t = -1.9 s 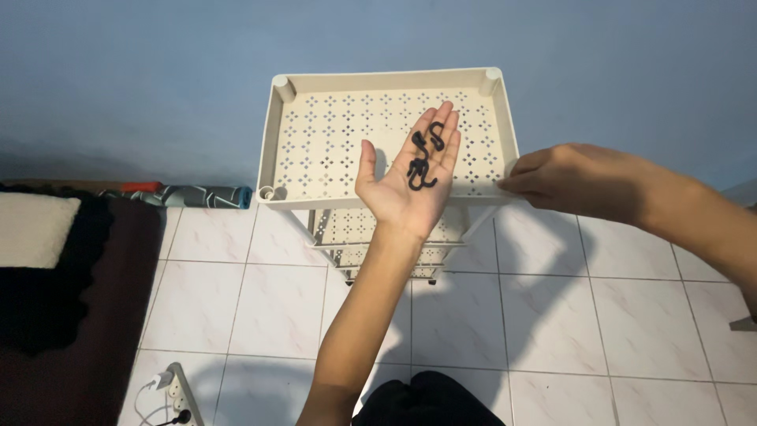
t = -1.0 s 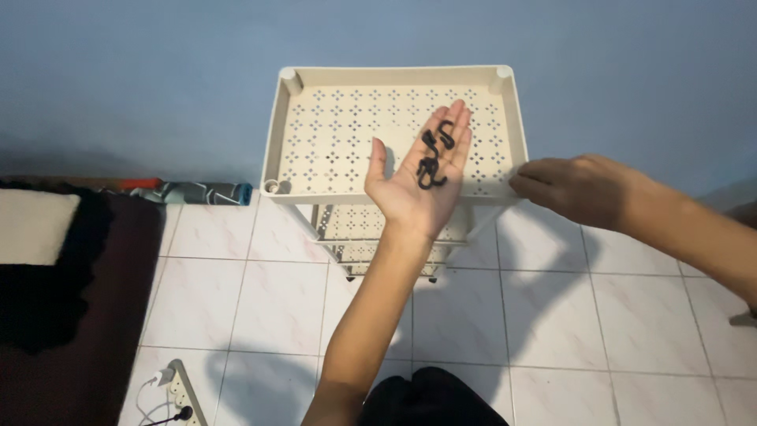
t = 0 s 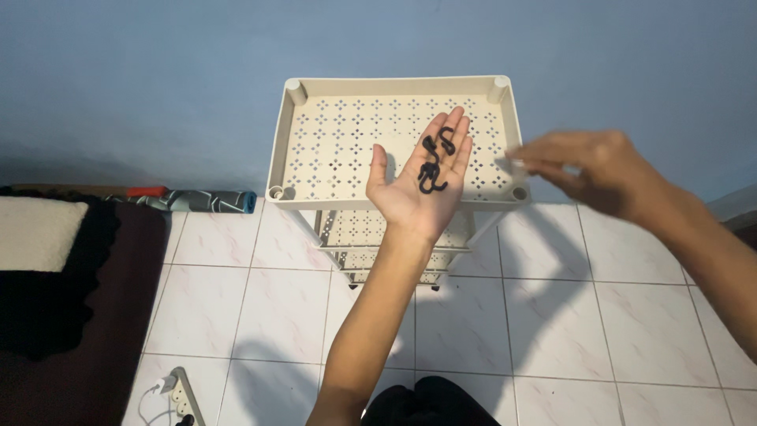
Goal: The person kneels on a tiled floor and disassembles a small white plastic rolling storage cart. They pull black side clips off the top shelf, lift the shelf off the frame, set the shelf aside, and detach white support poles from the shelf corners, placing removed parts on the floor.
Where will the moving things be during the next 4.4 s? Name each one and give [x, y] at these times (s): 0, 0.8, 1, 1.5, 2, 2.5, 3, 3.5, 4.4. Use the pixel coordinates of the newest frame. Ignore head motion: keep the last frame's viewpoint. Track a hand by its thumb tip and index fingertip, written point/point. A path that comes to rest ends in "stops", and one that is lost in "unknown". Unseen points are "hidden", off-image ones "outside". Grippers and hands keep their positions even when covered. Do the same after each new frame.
bunch of black hook clips: [434, 162] [441, 143] [442, 141] [449, 144] [450, 143] [392, 141] [349, 154] [309, 170] [316, 167]
small white round cap: [516, 163] [453, 141] [455, 139] [461, 141] [462, 140] [407, 135] [360, 147] [319, 163] [326, 160]
small white round cap: [502, 80] [502, 80] [508, 81] [510, 74] [508, 72] [388, 115] [340, 131] [293, 146] [301, 143]
left hand: [378, 144]/[443, 114] [382, 126]/[447, 95] [385, 124]/[448, 95] [392, 128]/[455, 99] [392, 127]/[455, 97] [325, 135]/[391, 94] [282, 151]/[341, 104] [242, 174]/[295, 121] [254, 171]/[305, 121]
right hand: [529, 175]/[507, 158] [515, 79]/[509, 64] [510, 91]/[506, 79] [522, 89]/[519, 85] [519, 80]/[511, 66] [429, 116]/[412, 84] [362, 79]/[346, 55] [314, 85]/[305, 73] [299, 73]/[294, 70]

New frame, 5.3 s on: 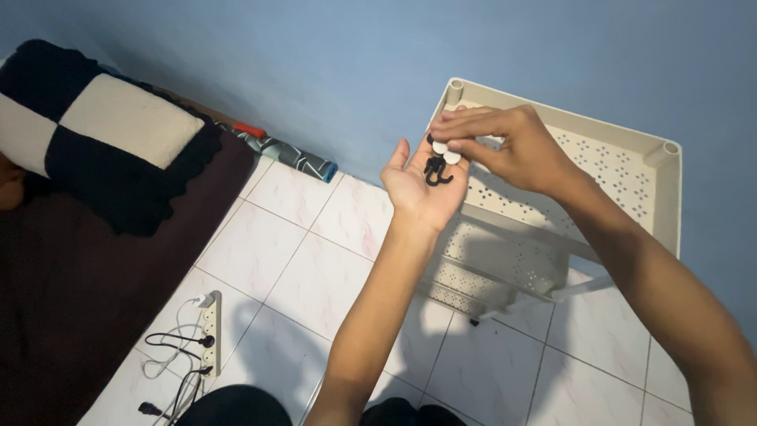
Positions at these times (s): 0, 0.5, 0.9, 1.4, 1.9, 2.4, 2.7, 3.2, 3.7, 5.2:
white perforated shelf tray: [554, 178] [554, 178] [550, 178] [530, 181] [515, 159] hidden hidden hidden hidden [580, 189]
bunch of black hook clips: [435, 167] [351, 170] [355, 195] [352, 197] [337, 218] [344, 263] [347, 278] [351, 276] [348, 274] [359, 262]
small white round cap: [452, 156] [362, 165] [365, 193] [363, 195] [347, 217] [350, 262] [347, 277] [353, 269] hidden hidden
small white round cap: [400, 146] [369, 146] [372, 175] [369, 179] [353, 202] [352, 254] hidden hidden hidden hidden
small white round cap: [440, 147] [346, 162] [352, 190] [350, 192] [335, 213] [342, 261] hidden hidden hidden hidden
left hand: [404, 141]/[445, 111] [328, 150]/[351, 120] [334, 180]/[355, 155] [334, 182]/[356, 158] [324, 202]/[341, 182] [325, 254]/[342, 238] [330, 267]/[346, 256] [340, 267]/[349, 261] [339, 267]/[347, 260] [451, 192]/[460, 184]
right hand: [452, 147]/[436, 134] [518, 245]/[522, 222] [540, 240]/[550, 222] [533, 254]/[535, 238] [528, 257]/[529, 232] [360, 242]/[350, 237] [361, 259]/[350, 256] [359, 265]/[353, 260] [349, 269]/[349, 258] [453, 193]/[465, 167]

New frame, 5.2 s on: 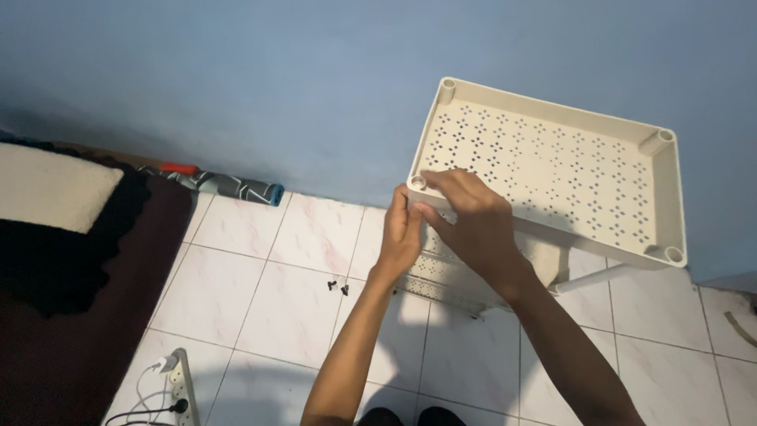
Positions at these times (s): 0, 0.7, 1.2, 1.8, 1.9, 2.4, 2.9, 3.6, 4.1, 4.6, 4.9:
white perforated shelf tray: [546, 172] [554, 177] [558, 180] [578, 191] [584, 191] [594, 215] [594, 216] [535, 169] [504, 167] [509, 167] [519, 170]
white rolling cart frame: [485, 270] [491, 273] [474, 267] [484, 268] [483, 272] [474, 271] [477, 271] [474, 261] [458, 260] [476, 270] [491, 273]
left hand: [416, 200]/[423, 188] [419, 200]/[428, 193] [394, 180]/[412, 166] [443, 148]/[453, 128] [443, 156]/[454, 147] [469, 177]/[485, 171] [473, 172]/[488, 177] [399, 67]/[430, 62] [602, 277]/[680, 281] [609, 276]/[644, 269] [616, 275]/[646, 264]
right hand: [420, 205]/[426, 175] [418, 199]/[432, 185] [465, 177]/[468, 149] [436, 149]/[448, 104] [449, 164]/[453, 124] [476, 191]/[468, 150] [479, 185]/[470, 147] [738, 238]/[715, 220] [590, 276]/[587, 257] [561, 262]/[556, 236] [560, 260]/[555, 238]

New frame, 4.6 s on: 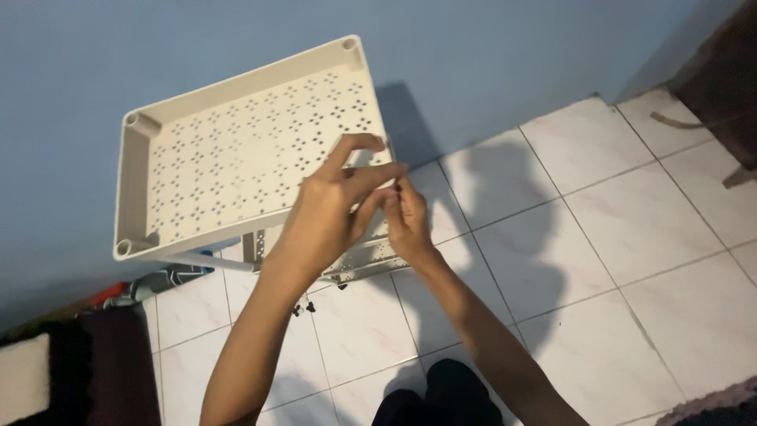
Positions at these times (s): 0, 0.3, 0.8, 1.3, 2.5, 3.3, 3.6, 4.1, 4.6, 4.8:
white perforated shelf tray: [251, 154] [250, 154] [243, 155] [273, 171] [271, 136] [279, 134] [292, 129] [306, 102] [296, 113] [276, 117]
white rolling cart frame: [325, 248] [334, 244] [318, 248] [342, 246] [325, 274] [314, 273] [314, 268] [325, 222] [323, 233] [324, 234]
left hand: [383, 194]/[400, 170] [384, 191]/[394, 166] [388, 202]/[394, 185] [340, 285]/[340, 271] [352, 234]/[377, 202] [246, 259]/[202, 246] [246, 253]/[205, 234] [185, 132]/[207, 110] [245, 228]/[256, 212] [245, 210]/[259, 200]
right hand: [386, 191]/[376, 168] [380, 192]/[372, 173] [426, 103]/[404, 87] [431, 145]/[409, 125] [389, 216]/[389, 189] [401, 28]/[413, 1] outside [445, 88]/[458, 73] [367, 127]/[386, 108] [265, 215]/[244, 195]

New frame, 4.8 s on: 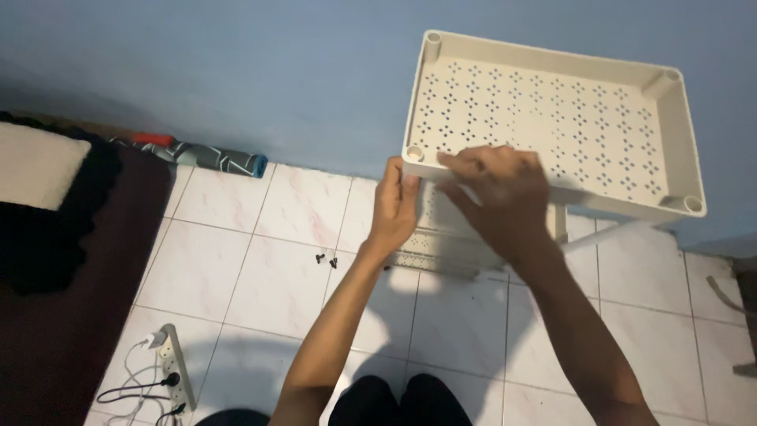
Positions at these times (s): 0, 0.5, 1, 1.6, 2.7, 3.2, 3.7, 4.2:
white perforated shelf tray: [548, 125] [543, 128] [535, 128] [507, 131] [503, 129] [491, 128] [495, 125] [518, 120]
white rolling cart frame: [473, 231] [468, 232] [464, 228] [450, 230] [474, 229] [472, 228] [472, 227] [463, 221]
left hand: [413, 171]/[418, 167] [415, 167]/[422, 167] [364, 135]/[377, 120] [643, 225]/[663, 197] [652, 118]/[653, 98] [634, 83]/[611, 72] [646, 75]/[622, 68] outside
right hand: [447, 189]/[449, 165] [437, 168]/[441, 162] [433, 181]/[439, 161] [622, 228]/[616, 204] [658, 106]/[625, 89] [634, 125]/[611, 107] [626, 122]/[611, 106] outside

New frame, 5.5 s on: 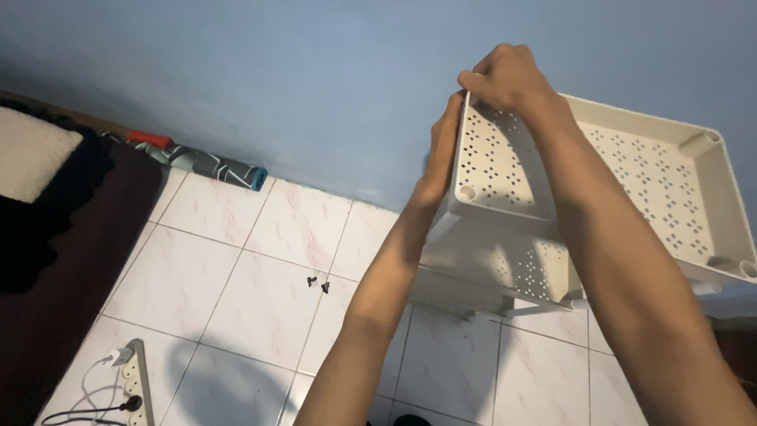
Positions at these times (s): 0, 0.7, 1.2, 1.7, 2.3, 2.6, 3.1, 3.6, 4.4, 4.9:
white perforated shelf tray: [597, 183] [614, 161] [591, 108] [279, 81] [278, 187] [278, 250] [272, 264] [285, 272] [292, 265] [292, 265]
bunch of black hook clips: [318, 284] [318, 284] [318, 284] [318, 284] [318, 284] [318, 284] [318, 284] [319, 292] [298, 281] [291, 275]
left hand: [458, 99]/[477, 90] [452, 109]/[464, 96] [467, 120]/[430, 65] [254, 172]/[172, 150] [262, 272]/[212, 265] [262, 310]/[219, 301] [260, 330]/[228, 318] [272, 338]/[240, 327] [266, 301]/[291, 288] [256, 301]/[288, 284]
right hand: [467, 78]/[476, 78] [481, 41]/[478, 66] unknown

